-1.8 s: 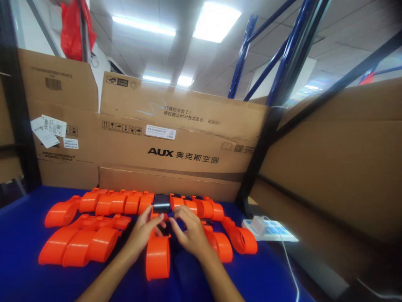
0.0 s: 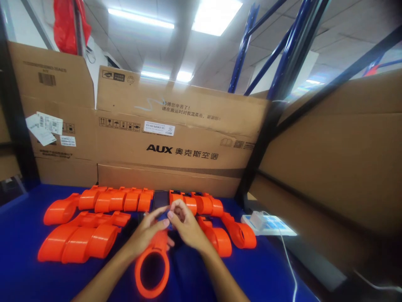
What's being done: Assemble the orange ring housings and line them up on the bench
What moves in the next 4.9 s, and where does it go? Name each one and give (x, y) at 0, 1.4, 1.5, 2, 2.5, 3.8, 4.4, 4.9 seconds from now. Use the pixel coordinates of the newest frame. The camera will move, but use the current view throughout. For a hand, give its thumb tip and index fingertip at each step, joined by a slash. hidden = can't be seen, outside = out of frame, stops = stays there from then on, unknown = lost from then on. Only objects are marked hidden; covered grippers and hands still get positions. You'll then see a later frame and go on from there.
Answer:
orange ring housing: (154, 262) (158, 249) (156, 247) (159, 247) (170, 232) (155, 213) (154, 213) (170, 226)
blue plastic clip: (163, 218) (153, 206) (151, 205) (154, 206) (155, 207) hidden hidden hidden
left hand: (168, 217)/(169, 206) (156, 205)/(162, 197) (155, 204)/(161, 197) (158, 207)/(161, 194) (157, 207)/(158, 198) (160, 212)/(156, 195) (161, 211)/(156, 203) (154, 214)/(156, 197)
right hand: (170, 210)/(171, 211) (180, 203)/(180, 202) (181, 202)/(178, 201) (171, 213)/(174, 211) (175, 211)/(176, 203) (163, 229)/(168, 201) (163, 230)/(166, 203) (174, 217)/(170, 202)

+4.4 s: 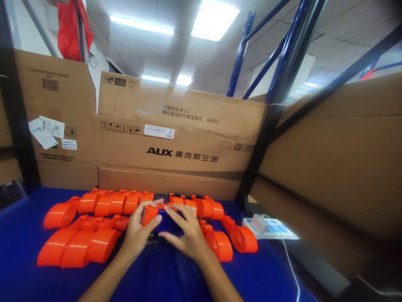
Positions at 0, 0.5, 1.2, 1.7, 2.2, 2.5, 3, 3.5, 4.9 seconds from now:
orange ring housing: (155, 216) (170, 230) (163, 218) (209, 212) (241, 234) (238, 242) stops
orange ring housing: (242, 237) (242, 237) (242, 237) (242, 237) (245, 236) (247, 235) (248, 235) (240, 222) (142, 229)
blue plastic clip: (167, 219) (176, 215) hidden hidden hidden hidden hidden hidden hidden
left hand: (161, 214)/(156, 206) (154, 218)/(156, 200) (145, 200)/(146, 202) (150, 203)/(155, 202) (148, 204)/(152, 204) (150, 205)/(153, 204) (155, 208)/(158, 207) (156, 209)/(160, 209) (136, 200)/(147, 211)
right hand: (163, 234)/(166, 206) (174, 220)/(170, 205) (168, 236)/(170, 207) (217, 210)/(214, 206) (240, 222)/(252, 226) (235, 231)/(241, 234) (242, 228)/(247, 228) (245, 225)/(244, 222) (160, 240)/(159, 240)

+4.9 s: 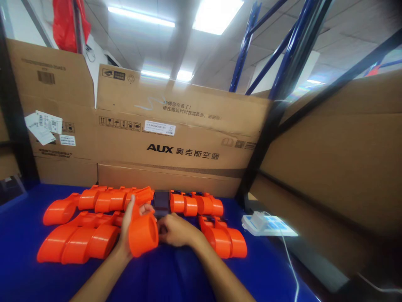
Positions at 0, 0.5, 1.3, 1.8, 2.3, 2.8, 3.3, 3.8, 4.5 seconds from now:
orange ring housing: (142, 226) (142, 227) (151, 236) (153, 239) (154, 240) (151, 235) (153, 239) (149, 236) (145, 231)
silver metal strip: hidden hidden (172, 200) (173, 199) (173, 199) (164, 194) (161, 198) (156, 196) (150, 194)
black plastic cover: hidden hidden hidden hidden hidden hidden hidden (152, 218) (161, 213)
left hand: (136, 198)/(148, 208) (135, 196)/(145, 208) (152, 199)/(159, 217) (156, 201)/(157, 211) (157, 203)/(160, 212) (151, 199)/(156, 207) (154, 202)/(160, 216) unknown
right hand: (160, 237)/(159, 236) (165, 237)/(160, 235) (178, 197)/(179, 191) (177, 199)/(179, 191) (175, 200)/(177, 194) (175, 200)/(172, 194) (171, 207)/(167, 199) (161, 219)/(159, 213) (165, 216)/(163, 210)

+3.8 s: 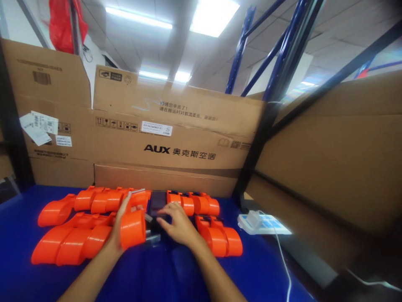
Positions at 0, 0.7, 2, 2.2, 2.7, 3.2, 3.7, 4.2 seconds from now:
orange ring housing: (147, 235) (143, 231) (146, 237) (145, 238) (146, 237) (145, 238) (150, 244) (152, 246)
black plastic cover: (150, 218) (158, 213) (149, 201) (148, 200) (149, 201) (149, 201) (153, 203) (155, 204)
blue plastic clip: hidden hidden hidden hidden hidden (168, 231) (171, 204) (165, 211)
right hand: (159, 218)/(157, 213) (162, 215)/(161, 210) (169, 217)/(168, 219) (167, 235)/(170, 231) (174, 235)/(170, 231) (171, 234)/(166, 224) (171, 204)/(173, 202) (166, 210)/(168, 213)

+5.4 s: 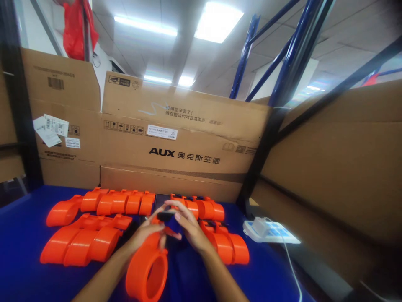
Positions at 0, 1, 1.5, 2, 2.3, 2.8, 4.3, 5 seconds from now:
orange ring housing: (148, 265) (148, 239) (149, 245) (148, 246) (149, 247) (171, 234) (154, 216) (164, 225)
silver metal strip: (166, 211) hidden hidden hidden hidden hidden hidden (144, 195)
black plastic cover: (166, 216) hidden hidden hidden hidden hidden hidden (146, 198)
blue plastic clip: (171, 226) (145, 201) (150, 204) (149, 204) (150, 204) (156, 208) hidden hidden
blue plastic clip: hidden hidden hidden (169, 210) (168, 208) (172, 210) (167, 218) (159, 208)
left hand: (166, 220)/(172, 208) (146, 203)/(157, 199) (149, 205)/(161, 203) (150, 206)/(162, 202) (149, 205)/(161, 202) (158, 211)/(157, 202) (159, 212)/(153, 203) (151, 205)/(152, 208)
right hand: (176, 211)/(168, 203) (165, 237)/(165, 228) (177, 226)/(176, 221) (175, 209)/(168, 204) (172, 208)/(168, 202) (171, 213)/(171, 202) (161, 232)/(165, 203) (178, 221)/(170, 205)

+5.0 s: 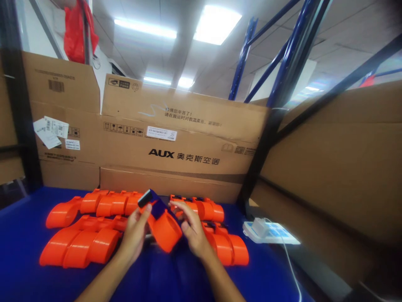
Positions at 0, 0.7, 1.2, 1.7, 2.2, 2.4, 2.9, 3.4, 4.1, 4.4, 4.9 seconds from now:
orange ring housing: (163, 226) (252, 196) (242, 218) (239, 219) (236, 220) stops
orange ring housing: (217, 212) (217, 212) (217, 212) (217, 210) (217, 211) (218, 207) (186, 209) (151, 218) (149, 234) (149, 242) (152, 246)
silver metal strip: hidden hidden hidden hidden hidden hidden hidden hidden (163, 236) (177, 205) (177, 203)
left hand: (151, 206)/(151, 210) (152, 206)/(158, 204) (154, 209)/(157, 207) (155, 208)/(157, 209) (156, 209)/(159, 208) (157, 210)/(160, 208) (160, 212)/(165, 210) (145, 205)/(153, 202) (151, 210)/(150, 206) (155, 211)/(152, 210) (157, 209)/(157, 202)
right hand: (178, 222)/(170, 207) (235, 191)/(245, 192) (232, 207)/(239, 208) (217, 207)/(219, 206) (216, 210)/(219, 206) (218, 202)/(222, 199) (191, 208)/(197, 203) (162, 233)/(165, 230) (170, 238)/(168, 238) (177, 212)/(180, 213) (181, 207)/(181, 207)

